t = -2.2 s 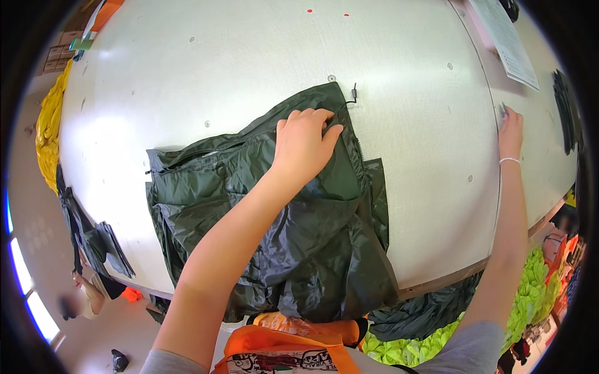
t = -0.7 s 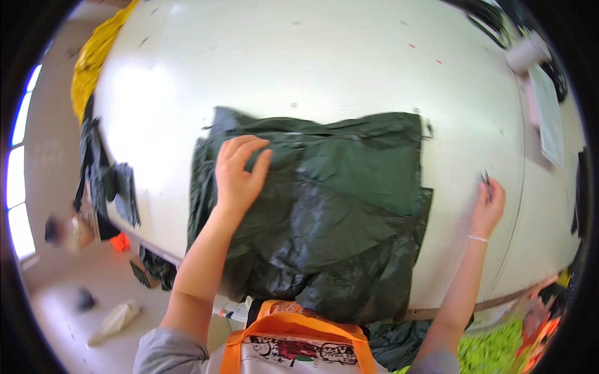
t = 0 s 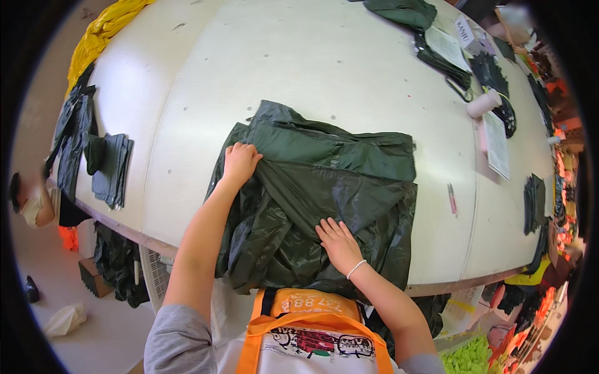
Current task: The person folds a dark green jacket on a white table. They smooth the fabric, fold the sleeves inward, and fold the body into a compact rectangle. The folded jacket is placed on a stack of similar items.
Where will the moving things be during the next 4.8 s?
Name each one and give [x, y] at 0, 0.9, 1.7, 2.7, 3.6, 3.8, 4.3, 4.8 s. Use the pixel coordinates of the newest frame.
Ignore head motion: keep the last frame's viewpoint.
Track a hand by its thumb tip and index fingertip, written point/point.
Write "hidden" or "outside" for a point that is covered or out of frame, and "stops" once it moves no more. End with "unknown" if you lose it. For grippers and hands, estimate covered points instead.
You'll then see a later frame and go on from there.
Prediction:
dark green jacket: [316, 201] [317, 199] [319, 214] [316, 218] [311, 203] [315, 195] [314, 199] [313, 206]
left hand: [259, 156]/[253, 156] [330, 228]/[326, 197] [275, 221]/[261, 200] [269, 218]/[257, 200] [260, 158]/[262, 156] [285, 156]/[285, 141] [313, 192]/[328, 177] [324, 186]/[320, 182]
right hand: [320, 250]/[319, 230] [345, 196]/[356, 177] unknown

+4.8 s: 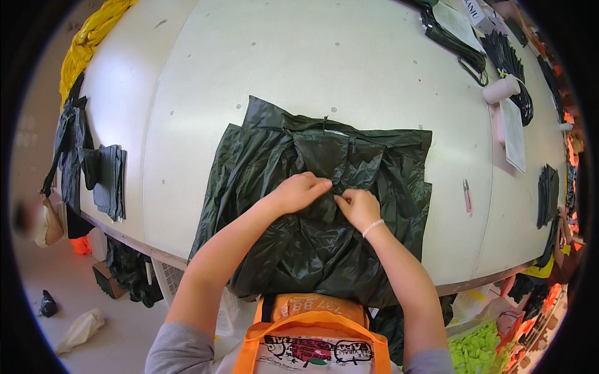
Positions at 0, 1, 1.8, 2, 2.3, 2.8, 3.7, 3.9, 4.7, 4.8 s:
dark green jacket: [316, 213] [317, 211] [317, 207] [319, 207] [321, 207] [322, 203] [318, 200] [314, 202] [327, 202] [330, 201]
left hand: [328, 191]/[324, 184] [316, 206]/[322, 193] [322, 169]/[323, 156] [322, 169]/[329, 157] [324, 157]/[327, 148] [310, 115]/[310, 112] [311, 125]/[317, 117] [352, 151]/[355, 126] [380, 163]/[378, 136] [380, 158]/[378, 136]
right hand: [335, 202]/[343, 206] [334, 192]/[340, 185] [340, 172]/[342, 166] [342, 166]/[344, 163] [343, 165]/[343, 156] [341, 150]/[344, 151] [349, 135]/[362, 136] [361, 135]/[365, 133] [384, 142]/[379, 129] [386, 143]/[384, 133]

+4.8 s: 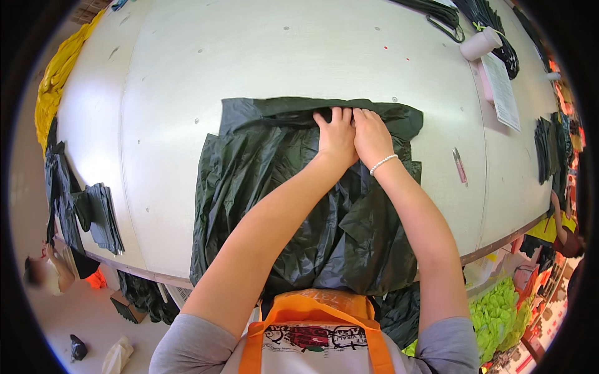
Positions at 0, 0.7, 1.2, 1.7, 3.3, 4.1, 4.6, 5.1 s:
dark green jacket: [309, 196] [321, 190] [324, 194] [299, 200] [252, 250] [252, 253] [296, 213] [349, 197]
pink thread snips: [460, 165] [460, 165] [460, 165] [458, 163] [219, 188] [219, 186] [327, 128] [444, 116]
left hand: [356, 140]/[349, 117] [374, 115]/[362, 113] [276, 114]/[272, 116] [237, 153]/[229, 153] [207, 176]/[215, 173] [208, 176]/[217, 173] [197, 159]/[189, 154] [414, 133]/[407, 84]
right hand: [358, 124]/[354, 113] [377, 116]/[381, 113] [398, 119]/[404, 120] [457, 166]/[462, 160] [244, 173]/[244, 156] [237, 175]/[237, 161] [314, 132]/[332, 115] [422, 117]/[425, 126]

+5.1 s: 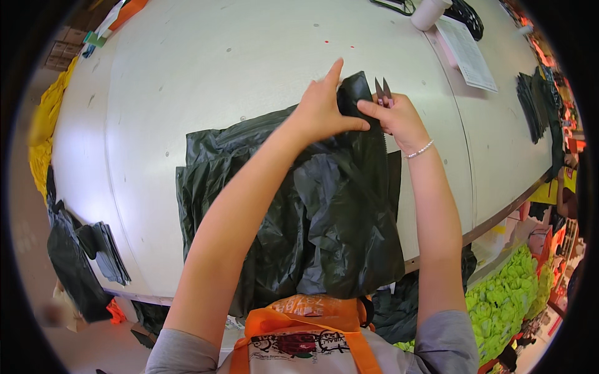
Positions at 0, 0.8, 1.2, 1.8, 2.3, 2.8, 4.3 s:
dark green jacket: [299, 201] [304, 213] [302, 211] [300, 210] [275, 231] outside [228, 171]
pink thread snips: [383, 94] [377, 159] [366, 156] [444, 125] [456, 142] stops
left hand: [358, 122]/[340, 73] [333, 148]/[332, 149] [333, 149]/[330, 150] [297, 173]/[281, 157] [319, 183]/[313, 174] outside unknown
right hand: [364, 102]/[372, 111] [379, 156]/[375, 157] [365, 158]/[365, 160] [439, 128]/[445, 124] [334, 231]/[333, 206] [344, 322]/[355, 314] unknown

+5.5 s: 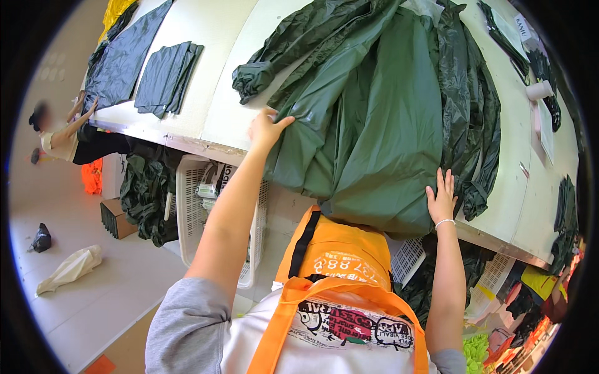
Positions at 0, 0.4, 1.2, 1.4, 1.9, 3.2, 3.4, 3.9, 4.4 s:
dark green jacket: [374, 112] [367, 114] [411, 126] [415, 123] [412, 123] [426, 136] [420, 138] stops
left hand: [290, 121]/[269, 114] [260, 102]/[255, 103] [392, 213]/[392, 206] [380, 178]/[383, 178] [385, 182]/[387, 184] [404, 182]/[405, 183] [406, 187]/[404, 190] stops
right hand: [429, 188]/[440, 169] [428, 190]/[439, 169] [400, 175]/[398, 177] [406, 182]/[402, 180] [420, 195]/[429, 187] [416, 199]/[416, 191] [407, 205]/[414, 189] [405, 206]/[412, 206] [409, 206]/[405, 209]

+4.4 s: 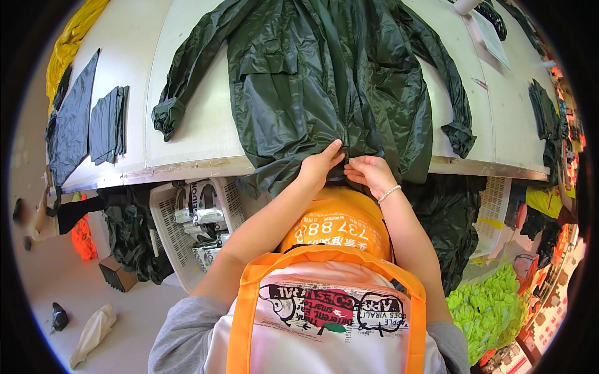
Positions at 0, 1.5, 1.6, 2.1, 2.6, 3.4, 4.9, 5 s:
dark green jacket: [329, 89] [326, 84] [325, 78] [318, 88] [316, 71] [310, 46] stops
left hand: [338, 143]/[340, 147] [335, 169]/[326, 161] [335, 173]/[324, 164] [337, 214]/[315, 207] [309, 91]/[307, 88] outside outside/[306, 6] outside/[305, 5]
right hand: [350, 158]/[348, 163] [344, 159]/[346, 159] [345, 154]/[344, 152] [330, 18]/[327, 17] [324, 35]/[326, 35] outside [312, 3]/[312, 0] [311, 3]/[311, 0]

